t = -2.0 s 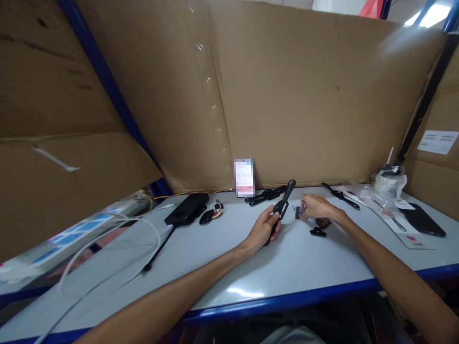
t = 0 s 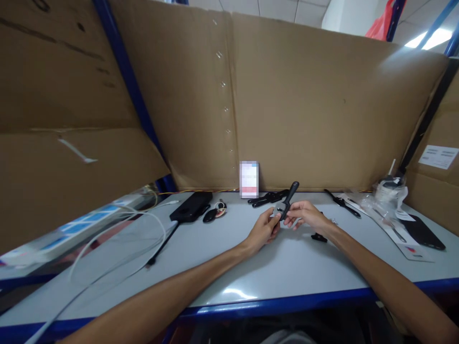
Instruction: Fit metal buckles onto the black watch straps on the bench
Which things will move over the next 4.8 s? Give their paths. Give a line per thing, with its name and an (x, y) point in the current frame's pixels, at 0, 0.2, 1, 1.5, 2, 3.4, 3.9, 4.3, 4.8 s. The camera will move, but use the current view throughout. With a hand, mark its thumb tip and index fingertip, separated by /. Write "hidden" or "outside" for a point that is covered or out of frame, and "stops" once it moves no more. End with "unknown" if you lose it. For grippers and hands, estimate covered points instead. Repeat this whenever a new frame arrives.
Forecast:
black buckle clip: hidden hidden hidden (319, 203) (283, 212) (278, 210) (284, 213) stops
right hand: (284, 213)/(288, 217) (284, 213)/(287, 217) (322, 214)/(320, 209) (318, 204)/(323, 204) (284, 210)/(292, 215) (301, 207)/(303, 208) (303, 216)/(300, 217) (306, 215)/(301, 215) (294, 207)/(291, 206)

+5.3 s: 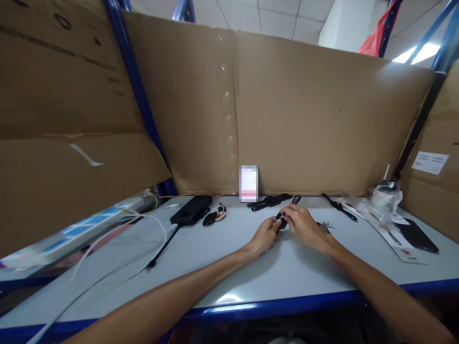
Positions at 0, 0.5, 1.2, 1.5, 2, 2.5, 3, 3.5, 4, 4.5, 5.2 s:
black watch strap: (283, 221) (281, 226) (283, 229) (283, 231) (285, 230) (287, 230) stops
black buckle clip: (282, 219) hidden hidden hidden (286, 228) (287, 228) (289, 230) (288, 231) hidden hidden (289, 231)
small silver screw: (283, 216) hidden hidden hidden (284, 224) (284, 226) (286, 227) (285, 228) hidden hidden (285, 229)
left hand: (285, 219)/(281, 226) (285, 222)/(279, 229) (286, 230)/(280, 231) (285, 229)/(282, 232) (286, 230)/(279, 232) stops
right hand: (289, 216)/(280, 217) (286, 223)/(280, 223) (294, 223)/(284, 229) (289, 221)/(281, 227) (287, 219)/(286, 224) (283, 218)/(291, 229) (286, 219)/(290, 227) (288, 225)/(283, 228) (289, 224)/(283, 229) (285, 224)/(284, 227) (291, 224)/(284, 229)

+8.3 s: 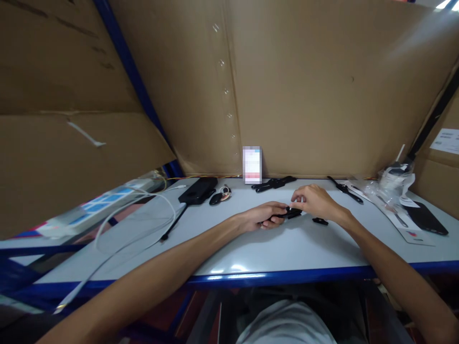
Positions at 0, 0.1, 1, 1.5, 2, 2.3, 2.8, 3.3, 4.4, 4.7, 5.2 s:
right hand: (290, 204)/(292, 203) (289, 206)/(293, 205) (288, 200)/(294, 209) (291, 207)/(292, 207) (286, 201)/(295, 214) (287, 200)/(297, 211) (290, 207)/(291, 207) (286, 205)/(299, 214) (289, 210)/(295, 216) (291, 204)/(302, 212) (290, 209)/(297, 216)

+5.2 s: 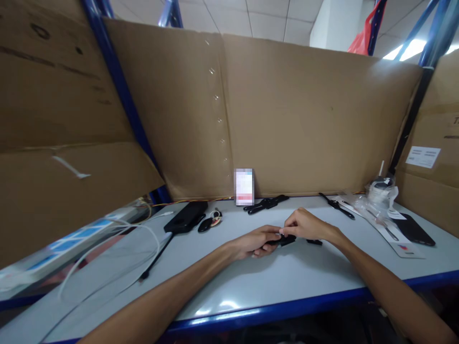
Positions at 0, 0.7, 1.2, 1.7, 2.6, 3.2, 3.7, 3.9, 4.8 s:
black buckle clip: (286, 238) (286, 237) (286, 237) (286, 235) (287, 237) (288, 239) (286, 239) (286, 237) (285, 227)
left hand: (285, 237)/(286, 240) (286, 238)/(285, 238) (286, 238)/(284, 239) (287, 238)/(286, 238) (284, 239)/(288, 239) (285, 240)/(286, 241) (285, 239)/(284, 239) (284, 235)/(284, 236) (284, 232)/(272, 241)
right hand: (283, 231)/(291, 238) (282, 229)/(290, 235) (285, 231)/(290, 234) (284, 224)/(294, 232) (283, 228)/(298, 235) (284, 228)/(294, 236) (284, 232)/(289, 232) (284, 227)/(287, 225) (291, 229)/(300, 234)

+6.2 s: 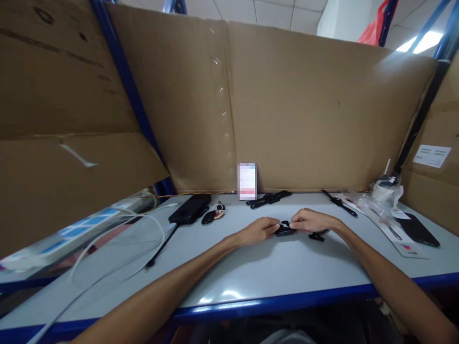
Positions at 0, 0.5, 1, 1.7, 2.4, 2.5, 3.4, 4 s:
black watch strap: (285, 230) (286, 233) (286, 234) (289, 223) (337, 191) (341, 189) (333, 211) (338, 209)
black buckle clip: (285, 226) (286, 228) (286, 230) (289, 218) (338, 187) (341, 185) hidden hidden
small silver screw: (285, 226) (286, 228) (286, 231) (289, 217) hidden hidden hidden hidden
left hand: (283, 226)/(272, 236) (284, 229)/(272, 238) (283, 231)/(277, 236) (277, 213)/(275, 219) (279, 221)/(275, 231) (279, 221)/(275, 231) (280, 223)/(274, 233) (276, 223)/(278, 231)
right hand: (290, 227)/(298, 234) (288, 228)/(302, 235) (287, 234)/(300, 240) (298, 224)/(309, 224) (341, 189)/(351, 191) (346, 185)/(355, 188) (323, 207)/(331, 205) (324, 196)/(325, 196)

